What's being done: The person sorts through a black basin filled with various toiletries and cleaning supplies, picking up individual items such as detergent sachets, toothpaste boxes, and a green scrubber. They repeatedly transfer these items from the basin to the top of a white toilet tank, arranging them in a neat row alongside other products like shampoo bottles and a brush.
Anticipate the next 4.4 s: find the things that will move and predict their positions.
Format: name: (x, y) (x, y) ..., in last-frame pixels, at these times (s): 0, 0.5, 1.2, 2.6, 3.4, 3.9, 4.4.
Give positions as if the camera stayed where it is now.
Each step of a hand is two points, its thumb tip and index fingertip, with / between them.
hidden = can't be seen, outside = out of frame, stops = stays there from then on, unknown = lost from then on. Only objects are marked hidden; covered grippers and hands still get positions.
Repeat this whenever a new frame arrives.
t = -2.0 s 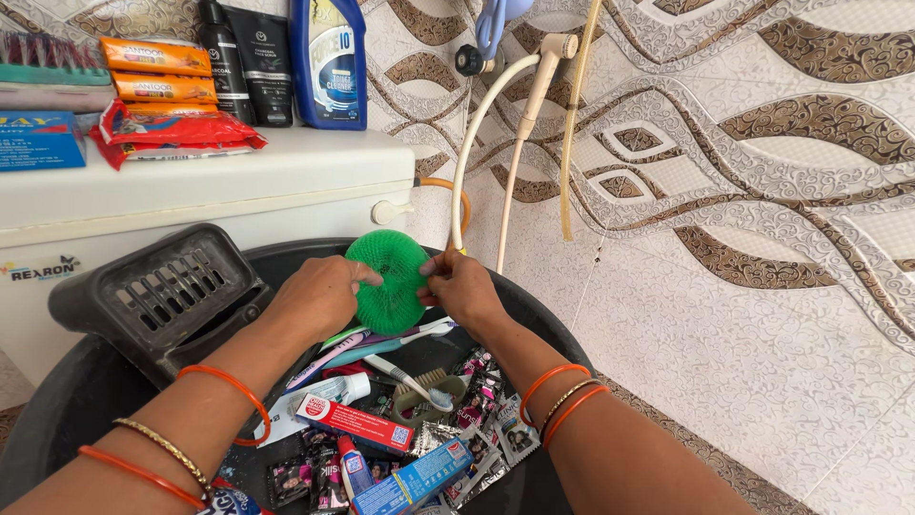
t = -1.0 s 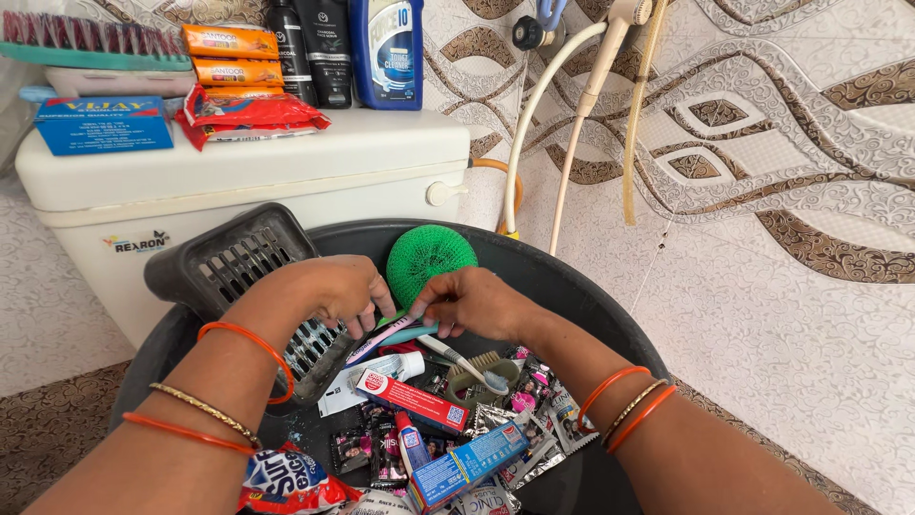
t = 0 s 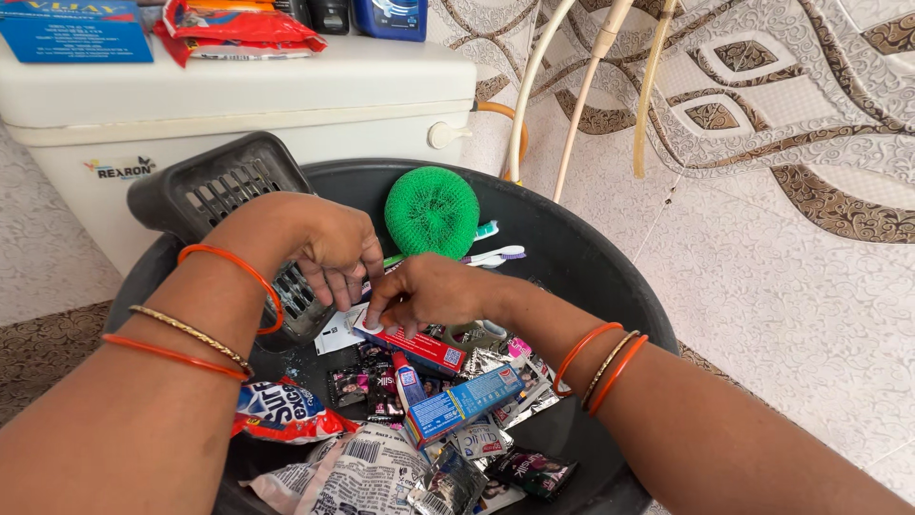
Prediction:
red Surf Excel detergent sachet: (307, 484) (307, 484) (307, 484) (353, 474) (400, 406) (372, 359) (379, 313)
left hand: (357, 270)/(375, 284) (358, 275)/(376, 287) (358, 299)/(372, 317) (361, 279)/(384, 289) (362, 295)/(376, 301) (364, 298)/(376, 315) (372, 250)/(381, 266)
right hand: (391, 323)/(374, 325) (356, 377)/(327, 377) (332, 474)/(304, 473) (341, 490)/(291, 492) (373, 346)/(370, 348) (397, 302)/(400, 309) (408, 253)/(409, 258)

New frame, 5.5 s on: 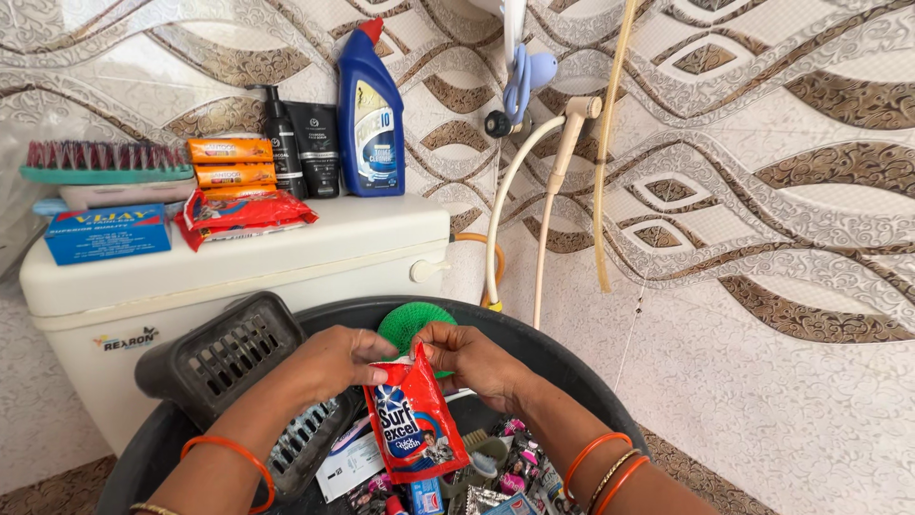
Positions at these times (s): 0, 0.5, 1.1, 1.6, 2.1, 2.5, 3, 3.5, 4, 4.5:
red Surf Excel detergent sachet: (412, 419) (412, 409) (426, 387) (404, 376) (396, 388) (406, 377) (398, 385) (430, 363) (384, 318) (378, 310)
left hand: (383, 376)/(392, 351) (380, 354)/(380, 359) (392, 339)/(393, 336) (383, 331)/(383, 333) (393, 326)/(394, 313) (403, 341)/(403, 331) (400, 341)/(398, 341) (419, 379)/(416, 363) (374, 321)/(375, 311) (361, 313)/(370, 315)
right hand: (421, 347)/(415, 358) (427, 325)/(413, 331) (428, 324)/(423, 334) (417, 338)/(422, 327) (405, 344)/(414, 356) (418, 328)/(411, 330) (409, 342)/(412, 342) (439, 316)/(431, 324) (417, 337)/(434, 319) (401, 361)/(397, 354)

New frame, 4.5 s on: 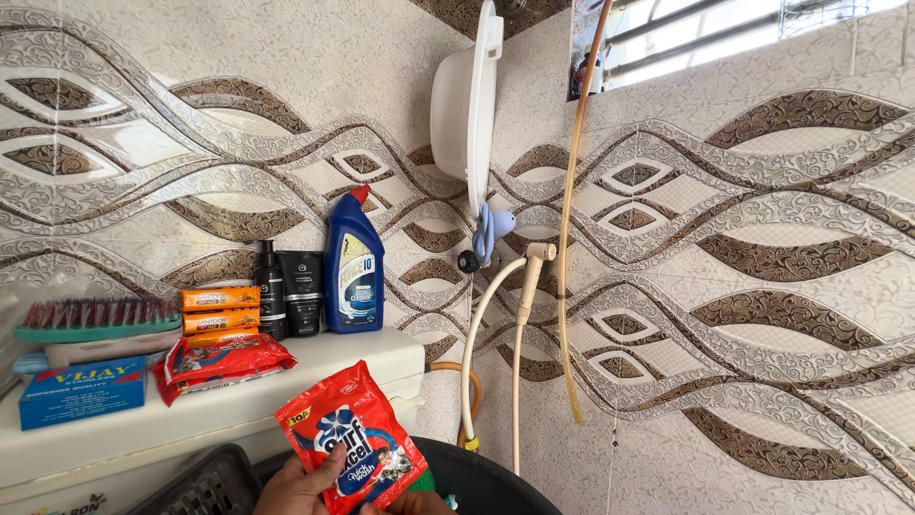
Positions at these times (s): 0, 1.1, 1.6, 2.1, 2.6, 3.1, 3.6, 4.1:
red Surf Excel detergent sachet: (352, 439) (323, 374) (257, 332) (238, 307) (236, 316) (240, 337) (239, 350) (246, 340)
left hand: (335, 444)/(344, 444) (282, 381)/(287, 384) (209, 328)/(219, 333) (188, 317)/(180, 314) (185, 329)/(170, 301) (183, 334)/(200, 321) (180, 347)/(180, 351) (244, 336)/(229, 339)
right hand: (375, 499)/(370, 489) (388, 381)/(374, 392) (312, 357)/(319, 338) (300, 320)/(300, 301) (295, 327)/(294, 309) (297, 334)/(285, 328) (297, 346)/(285, 333) (285, 374)/(273, 328)

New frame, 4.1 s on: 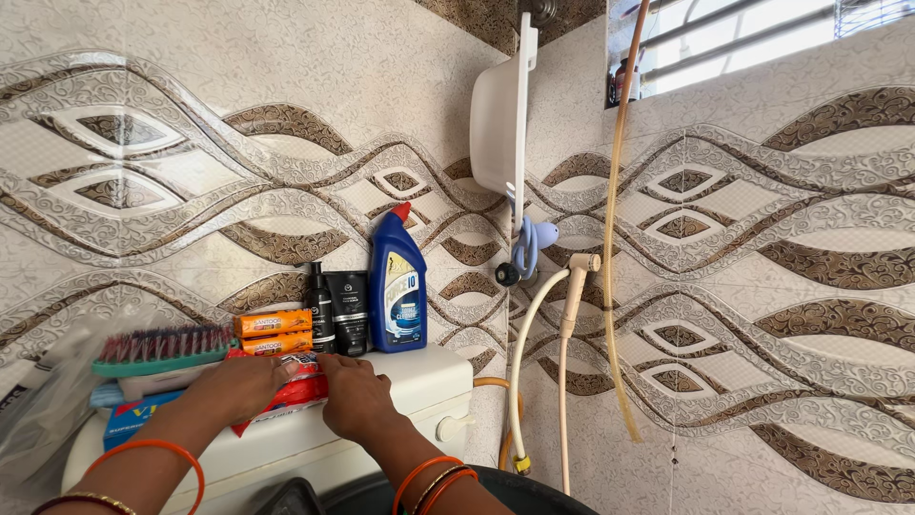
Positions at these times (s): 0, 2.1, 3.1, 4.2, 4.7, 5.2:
left hand: (293, 364)/(276, 367) outside outside outside outside outside
right hand: (340, 403)/(324, 355) outside outside outside outside outside

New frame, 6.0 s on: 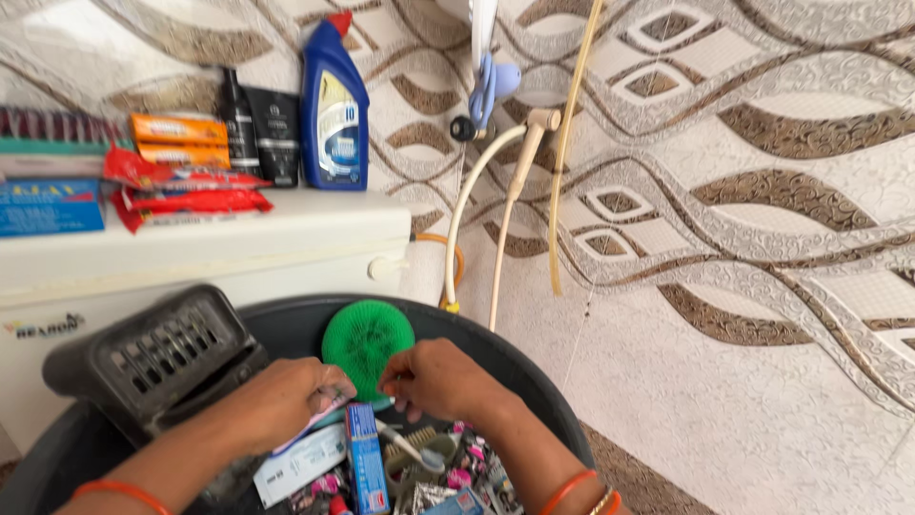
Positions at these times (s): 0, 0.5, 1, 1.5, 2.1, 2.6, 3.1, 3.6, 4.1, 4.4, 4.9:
red Surf Excel detergent sachet: (186, 175) (186, 175) (186, 175) (190, 182) (256, 187) (333, 188) (351, 187) stops
stack of red detergent sachets: (190, 205) (190, 205) (190, 205) (194, 206) (258, 207) (335, 206) (353, 202) stops
left hand: (328, 399)/(347, 391) (254, 292)/(275, 272) (125, 270)/(156, 229) (142, 283)/(174, 222) (214, 271)/(241, 226) (316, 265)/(316, 217) (346, 261)/(342, 213) (324, 239)/(314, 198) (343, 248)/(323, 194) (345, 248)/(317, 183) (341, 248)/(323, 184)
right hand: (390, 389)/(389, 391) (358, 350)/(351, 351) (265, 231)/(276, 215) (270, 217)/(275, 227) (327, 221)/(325, 224) (388, 225)/(385, 220) (386, 224)/(385, 214) (358, 247)/(360, 220) (348, 252)/(361, 220) (375, 243)/(379, 214) (383, 239)/(379, 195)

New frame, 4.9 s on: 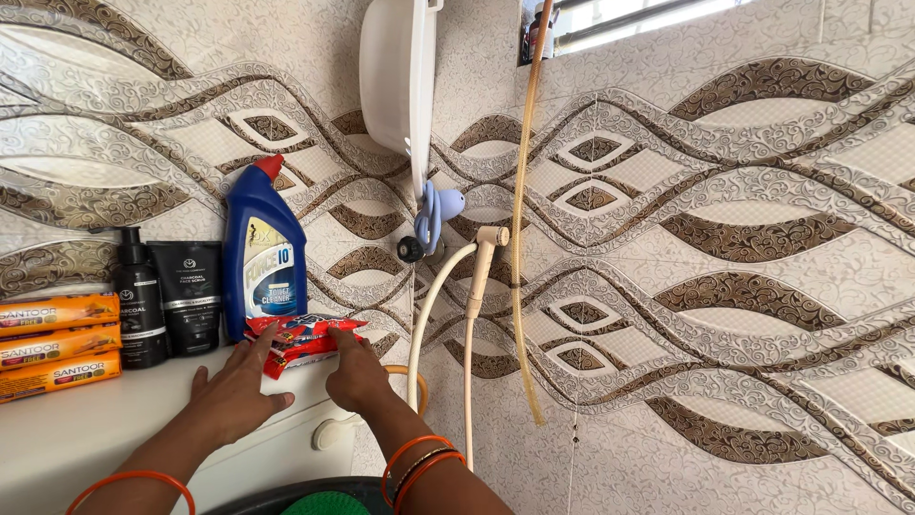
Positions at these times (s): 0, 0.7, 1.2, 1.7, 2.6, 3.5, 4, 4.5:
left hand: (293, 400)/(268, 326) (291, 396)/(266, 333) (278, 402)/(253, 324) (262, 485)/(251, 383) outside outside outside outside
right hand: (342, 380)/(334, 328) (351, 381)/(330, 329) (379, 425)/(350, 376) outside/(312, 506) outside outside outside outside

